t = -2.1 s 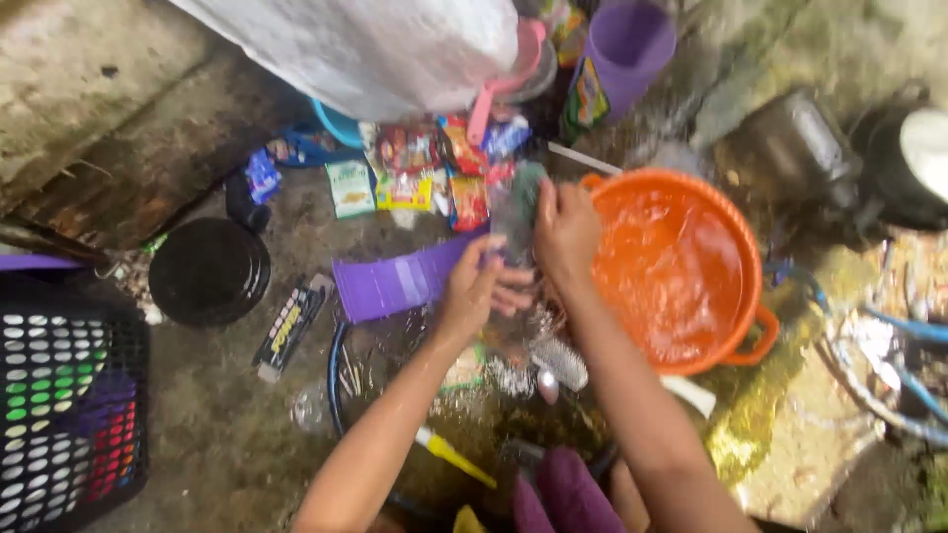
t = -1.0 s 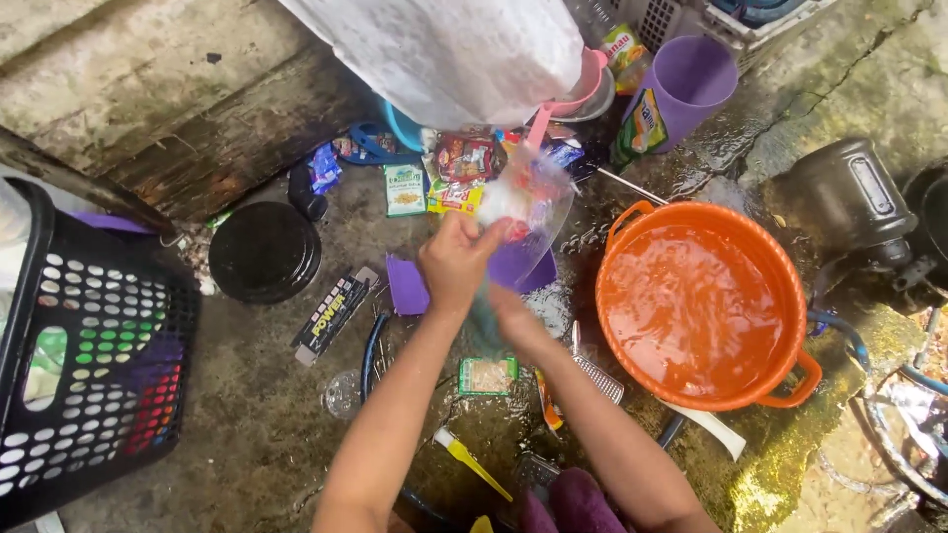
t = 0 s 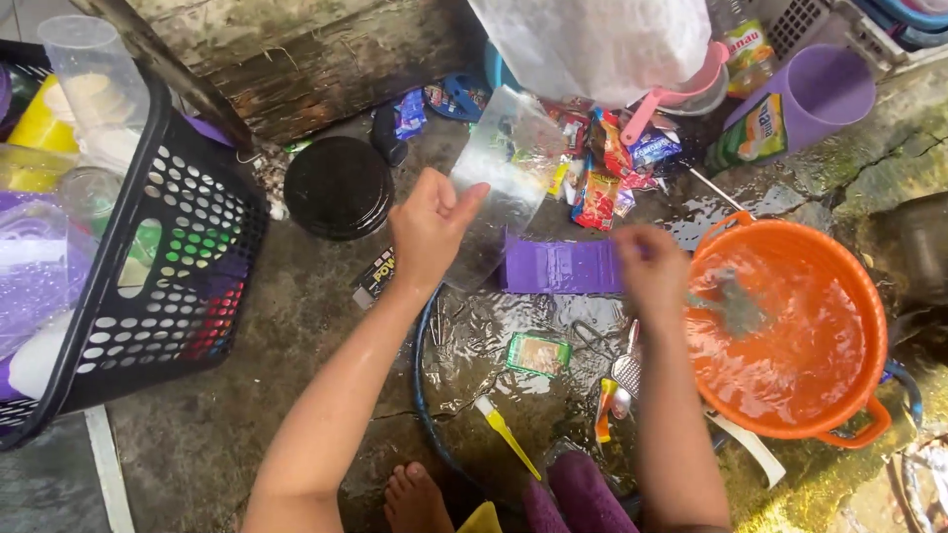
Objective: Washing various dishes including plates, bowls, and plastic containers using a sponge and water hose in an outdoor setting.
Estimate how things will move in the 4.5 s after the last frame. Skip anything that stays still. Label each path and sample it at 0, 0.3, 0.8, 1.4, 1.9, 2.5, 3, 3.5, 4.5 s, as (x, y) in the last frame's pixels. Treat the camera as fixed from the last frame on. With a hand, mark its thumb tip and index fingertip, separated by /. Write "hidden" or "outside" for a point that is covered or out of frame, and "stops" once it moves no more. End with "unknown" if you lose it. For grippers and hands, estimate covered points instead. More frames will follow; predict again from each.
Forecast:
clear plastic sheet: (498, 181) (566, 178) (684, 191) (665, 202) (656, 173) (420, 211) (386, 235) (459, 230) (517, 197)
green net scrubber: (733, 306) (720, 299) (651, 294) (684, 271) (650, 240) (603, 332) stops
blue water hose: (419, 378) (419, 378) (419, 378) (419, 378) (419, 378) (414, 360) (406, 389) (396, 379) (536, 368)
left hand: (484, 188)/(447, 206) (546, 202)/(508, 212) (659, 215)/(655, 214) (643, 206)/(639, 200) (635, 190)/(620, 187) (408, 252)/(402, 205) (378, 244)/(371, 235) (437, 250)/(440, 233) (487, 228)/(485, 211)
right hand: (627, 242)/(629, 238) (685, 315)/(684, 312) (662, 217)/(666, 242) (736, 230)/(696, 247) (636, 244)/(631, 248) (420, 326)/(454, 297) (435, 308)/(464, 268) (440, 342)/(435, 282) (515, 251)/(499, 233)

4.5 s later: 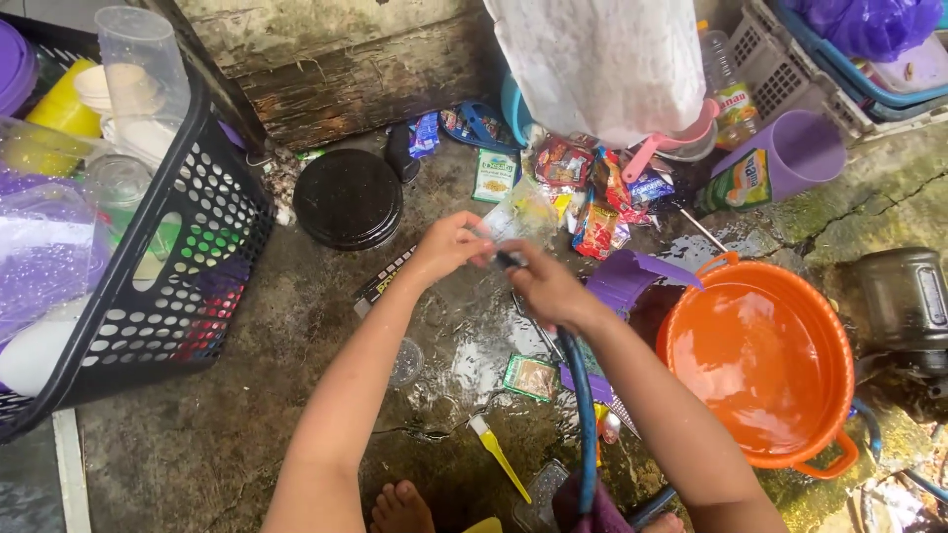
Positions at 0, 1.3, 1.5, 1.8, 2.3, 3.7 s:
clear plastic sheet: (518, 219) (385, 194) outside outside stops
blue water hose: (578, 370) (581, 377) (563, 363) (536, 351) (523, 308) (536, 345)
round purple lid: (231, 136) hidden hidden hidden (213, 138) (251, 180)
left hand: (490, 246)/(489, 230) (376, 224)/(378, 225) outside outside (278, 175)/(258, 169) (281, 155)/(239, 142)
right hand: (520, 269)/(504, 251) (512, 269)/(501, 252) (504, 260)/(496, 246) (486, 266)/(478, 254) (494, 273)/(490, 265) (492, 303)/(483, 287)

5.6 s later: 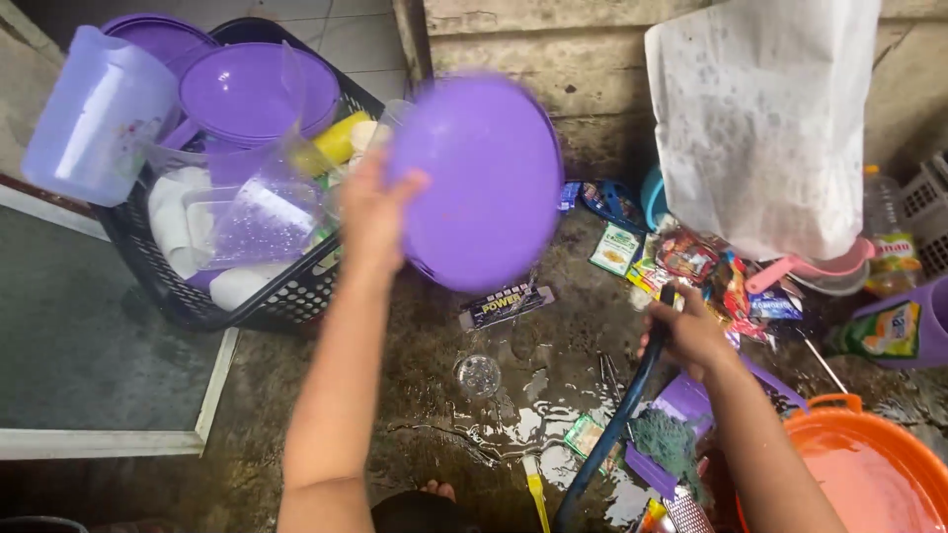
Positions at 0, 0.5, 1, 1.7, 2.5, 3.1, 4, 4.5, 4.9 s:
curved purple plastic strip: (689, 400) (689, 400) (689, 400) (781, 285) (640, 269) (515, 205) (444, 52) (206, 98) hidden
blue water hose: (625, 407) (686, 495) outside (762, 457) (769, 443) (634, 398) (588, 401) (598, 399) (588, 364)
round purple lid: (474, 181) hidden hidden hidden (251, 111) (251, 111) (251, 111) (251, 111) hidden
left hand: (423, 181)/(391, 159) (436, 477)/(424, 475) (651, 343)/(671, 280) (783, 293)/(830, 287) (654, 316)/(678, 309) (507, 213)/(526, 200) (294, 118)/(283, 119) (127, 176)/(115, 170) unknown
right hand: (650, 306)/(666, 287) (731, 413)/(741, 393) (776, 418)/(777, 397) (788, 324)/(796, 303) (699, 299)/(682, 267) (590, 308)/(601, 269) (603, 335)/(626, 296) (631, 341)/(650, 321) (680, 396)/(689, 383)

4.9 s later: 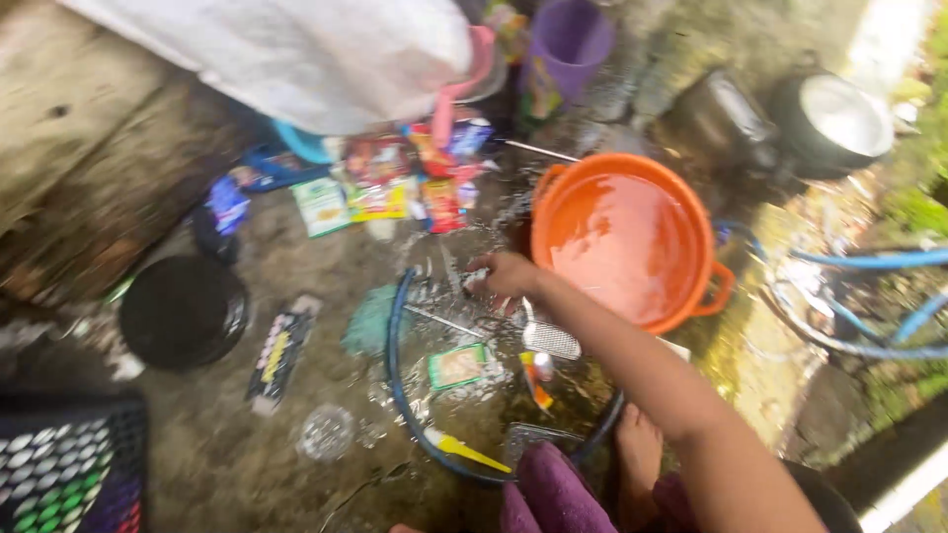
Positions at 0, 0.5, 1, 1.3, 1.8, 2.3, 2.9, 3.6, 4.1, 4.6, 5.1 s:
green net scrubber: (370, 320) (370, 320) (370, 320) (370, 320) (370, 320) (370, 320) (370, 320) (372, 323) (587, 191) (594, 241) (685, 186)
aluminium pot with blackened outside: (844, 118) (844, 118) (844, 118) (837, 115) (792, 74) (606, 216) (599, 238) (601, 241) (636, 224) (628, 245) (619, 254)
right hand: (473, 283)/(472, 261) outside unknown

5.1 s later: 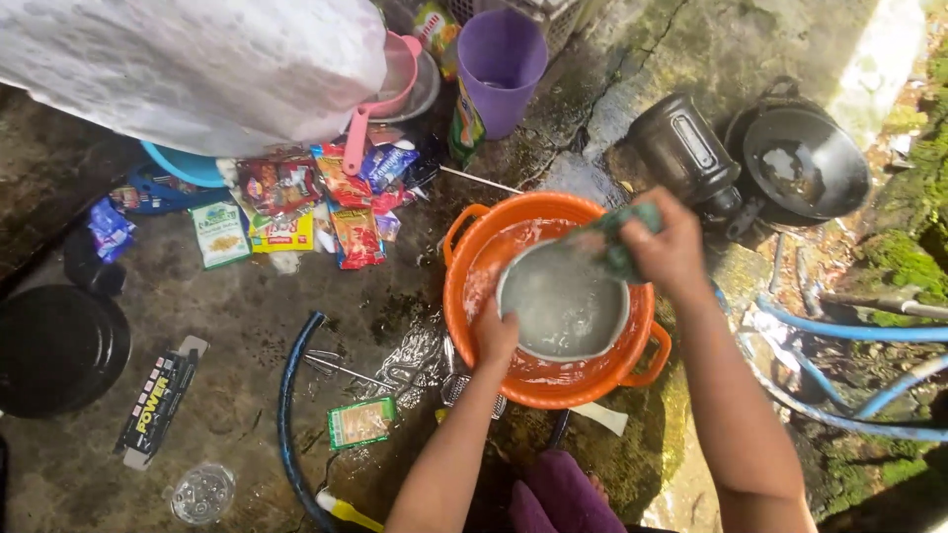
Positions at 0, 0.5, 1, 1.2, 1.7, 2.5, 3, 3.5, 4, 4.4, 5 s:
green net scrubber: (625, 240) (545, 305) (537, 313) (530, 312) (509, 306) (457, 294) (531, 316) (542, 355) (558, 316) (539, 337) (427, 301)
aluminium pot with blackened outside: (563, 301) (552, 296) (544, 297) (545, 288) (514, 252) (364, 179) (172, 305) stops
metal mixer beater: (350, 372) (350, 372) (350, 372) (350, 372) (350, 372) (350, 372) (350, 372) (350, 372) (350, 372) (350, 372) (388, 326)
left hand: (515, 317)/(501, 299) (502, 306)/(492, 286) (507, 294)/(504, 269) (507, 290)/(506, 265) (504, 268)/(512, 236) (406, 193)/(349, 232) (206, 347)/(172, 376) (468, 414)/(470, 424) (441, 416)/(450, 416) (434, 402)/(450, 390) (386, 335)/(386, 329)
right hand: (617, 232)/(620, 218) (536, 336)/(518, 308) (545, 321)/(549, 284) (507, 317)/(520, 280) (492, 309)/(483, 303) (488, 297)/(462, 280) (539, 330)/(523, 303) (535, 364)/(524, 340) (552, 337)/(551, 305) (540, 375)/(529, 333) (426, 299)/(446, 268)

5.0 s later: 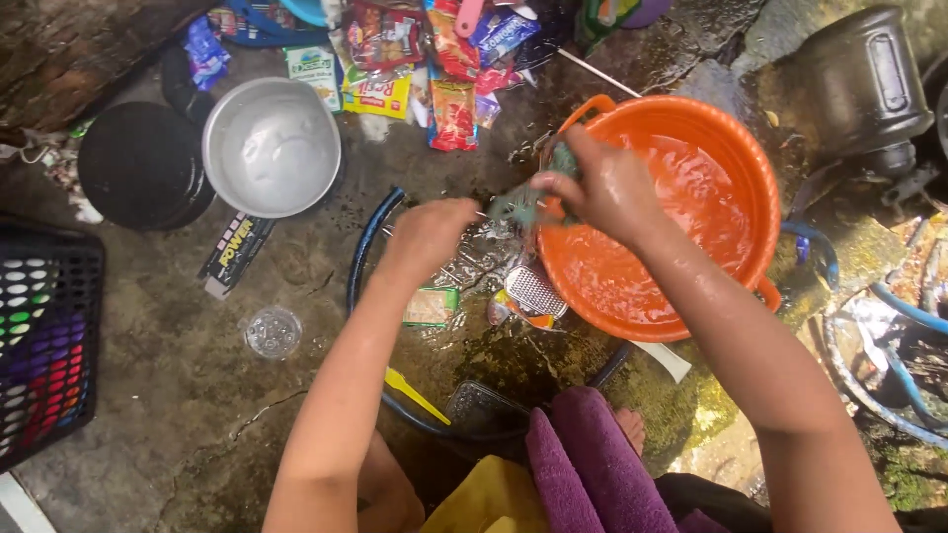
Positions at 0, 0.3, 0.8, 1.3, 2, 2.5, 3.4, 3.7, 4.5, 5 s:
green net scrubber: (536, 192) (534, 242) (625, 173) (603, 252) (553, 242) (643, 223) (643, 233) (639, 238) (654, 243) (627, 253)
metal mixer beater: (477, 216) (496, 244) (471, 243) (397, 237) (320, 167) (312, 167) stops
metal mixer beater: (401, 239) (401, 239) (401, 239) (406, 249) (332, 174) (311, 173) stops
small metal grater: (535, 292) (535, 292) (535, 292) (535, 292) (535, 292) (535, 292) (407, 184) (291, 171) (298, 153) (298, 153)
metal spoon: (499, 308) (499, 308) (499, 308) (499, 308) (499, 308) (499, 308) (499, 308) (499, 308) (528, 284) (595, 163)
left hand: (473, 225)/(473, 219) (494, 254)/(501, 258) (461, 257)/(469, 256) (430, 258)/(409, 257) (355, 168)/(357, 167) (447, 225)/(451, 212) (373, 231)/(370, 228) (308, 209)/(282, 210) (512, 277)/(506, 279) (516, 184)/(520, 186)
right hand: (532, 192)/(559, 164) (503, 234)/(505, 215) (595, 151)/(613, 137) (591, 262)/(608, 238) (549, 264)/(548, 221) (630, 237)/(631, 200) (634, 240)/(627, 212) (640, 230)/(637, 210) (656, 241)/(659, 208) (628, 274)/(627, 274)

